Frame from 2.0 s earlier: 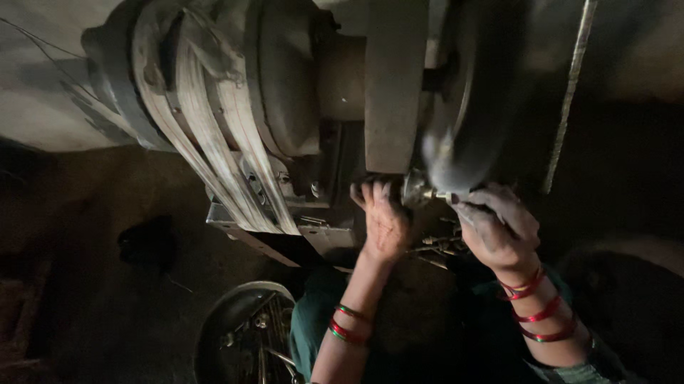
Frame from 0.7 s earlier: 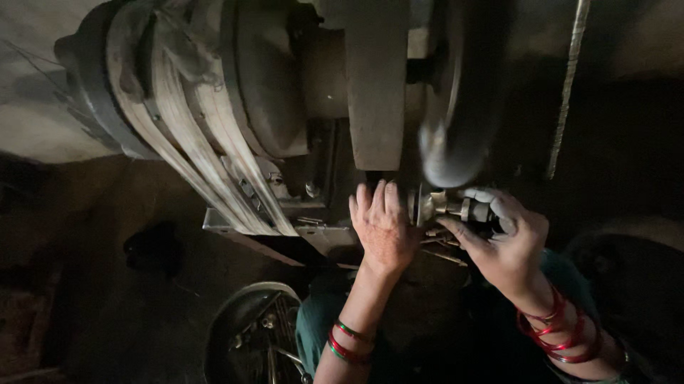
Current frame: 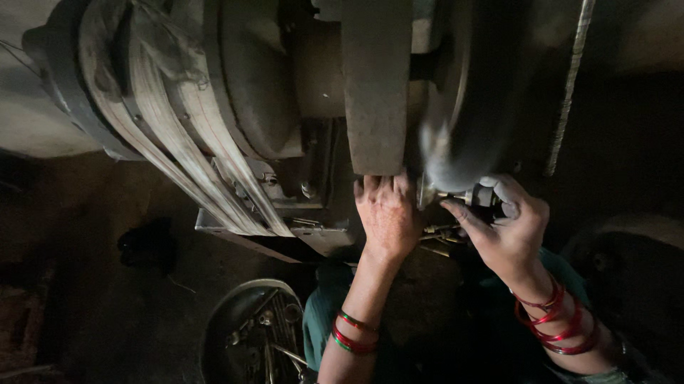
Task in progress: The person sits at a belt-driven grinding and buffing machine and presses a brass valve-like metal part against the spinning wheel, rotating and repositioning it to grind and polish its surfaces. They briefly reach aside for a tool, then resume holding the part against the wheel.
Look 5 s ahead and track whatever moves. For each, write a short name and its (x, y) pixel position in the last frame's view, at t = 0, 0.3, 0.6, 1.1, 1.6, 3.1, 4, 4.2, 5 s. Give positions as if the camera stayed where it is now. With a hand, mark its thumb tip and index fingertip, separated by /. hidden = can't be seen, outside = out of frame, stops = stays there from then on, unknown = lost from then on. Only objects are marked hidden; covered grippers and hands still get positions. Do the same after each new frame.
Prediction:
brass valve-like metal part: (442, 194) (444, 202) (446, 196) (443, 187) (444, 204) (453, 175) (451, 201) (447, 200) (442, 187)
left hand: (412, 206)/(403, 170) (417, 199)/(405, 172) (417, 207)/(405, 160) (420, 198)/(409, 167) (410, 194)/(401, 172) (441, 191)/(434, 156) (437, 224)/(422, 189) (438, 222)/(427, 170) (421, 203)/(406, 173)
right hand: (447, 202)/(472, 183) (449, 214)/(474, 188) (447, 206)/(474, 186) (449, 189)/(474, 176) (445, 209)/(477, 181) (451, 194)/(486, 173) (465, 210)/(471, 197) (461, 206)/(471, 195) (460, 192)/(480, 176)

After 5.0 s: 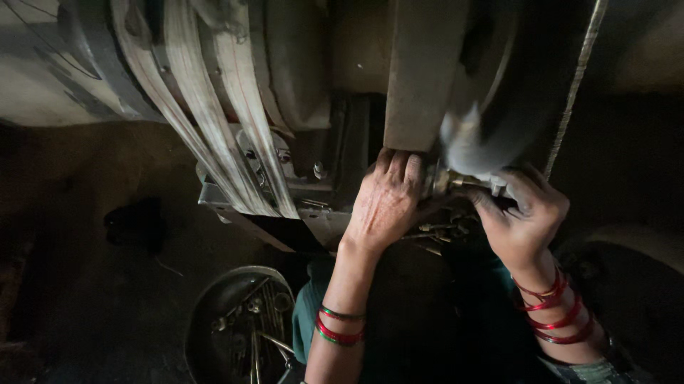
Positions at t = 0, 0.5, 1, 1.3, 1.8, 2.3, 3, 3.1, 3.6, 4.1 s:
left hand: (427, 194)/(415, 163) (433, 197)/(419, 164) (454, 198)/(425, 160) (419, 195)/(417, 163) (444, 204)/(421, 160) (437, 202)/(420, 163) (434, 201)/(418, 160) (435, 194)/(417, 153) (434, 199)/(415, 165) (440, 190)/(415, 144)
right hand: (467, 185)/(488, 170) (464, 183)/(485, 174) (464, 188)/(483, 173) (473, 193)/(491, 183) (467, 191)/(488, 181) (466, 186)/(482, 171) (461, 190)/(484, 172) (462, 185)/(488, 170) (473, 200)/(563, 187) (473, 180)/(512, 170)

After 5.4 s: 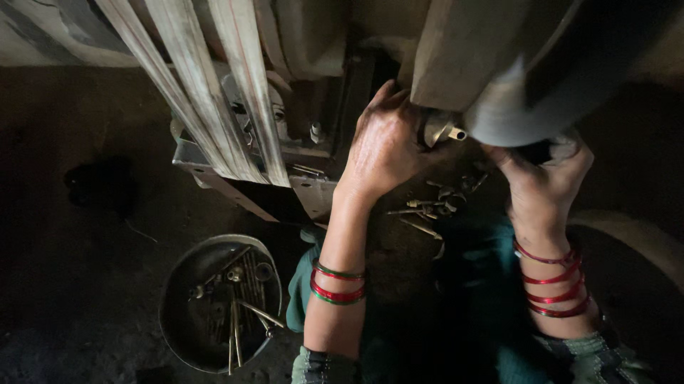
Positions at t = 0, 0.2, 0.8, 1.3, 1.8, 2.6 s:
brass valve-like metal part: (455, 130) (454, 128) (457, 134) (454, 123) (460, 132) (473, 135)
left hand: (455, 141)/(440, 100) (455, 143)/(441, 103) (447, 148)/(428, 105) (458, 136)/(439, 95) (453, 150)/(432, 102) (458, 158)/(432, 94)
right hand: (488, 146)/(512, 123) (486, 141)/(511, 122) (488, 152)/(511, 138) (489, 131)/(508, 120) (488, 147)/(520, 125) (508, 161)/(579, 139)

